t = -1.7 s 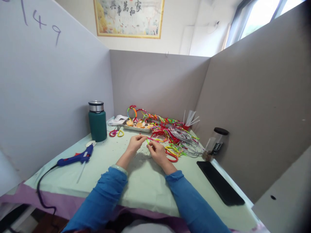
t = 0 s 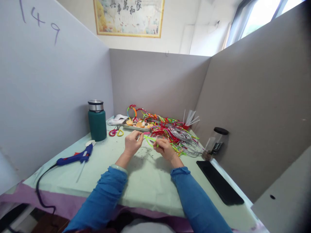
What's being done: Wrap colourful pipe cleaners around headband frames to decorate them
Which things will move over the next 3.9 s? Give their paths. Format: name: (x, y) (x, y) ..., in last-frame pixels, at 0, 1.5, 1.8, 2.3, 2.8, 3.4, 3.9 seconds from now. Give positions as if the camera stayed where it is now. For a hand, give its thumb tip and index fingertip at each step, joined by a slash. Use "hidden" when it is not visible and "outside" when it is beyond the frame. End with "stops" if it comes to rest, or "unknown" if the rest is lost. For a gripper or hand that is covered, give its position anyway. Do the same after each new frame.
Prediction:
neon green pipe cleaner: (151, 140) (149, 161) (151, 161) (140, 153) (135, 149) (134, 146) (140, 158)
left hand: (142, 134)/(143, 137) (152, 140)/(152, 140) (151, 139)/(151, 139) (151, 140)/(150, 139) (149, 138)/(148, 140) (149, 138)/(149, 138) (150, 140)/(152, 140)
right hand: (156, 141)/(154, 147) (151, 142)/(151, 140) stops

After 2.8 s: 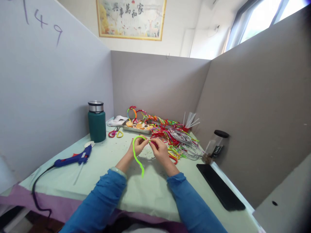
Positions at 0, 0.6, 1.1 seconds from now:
neon green pipe cleaner: (135, 151) (133, 148) (139, 160)

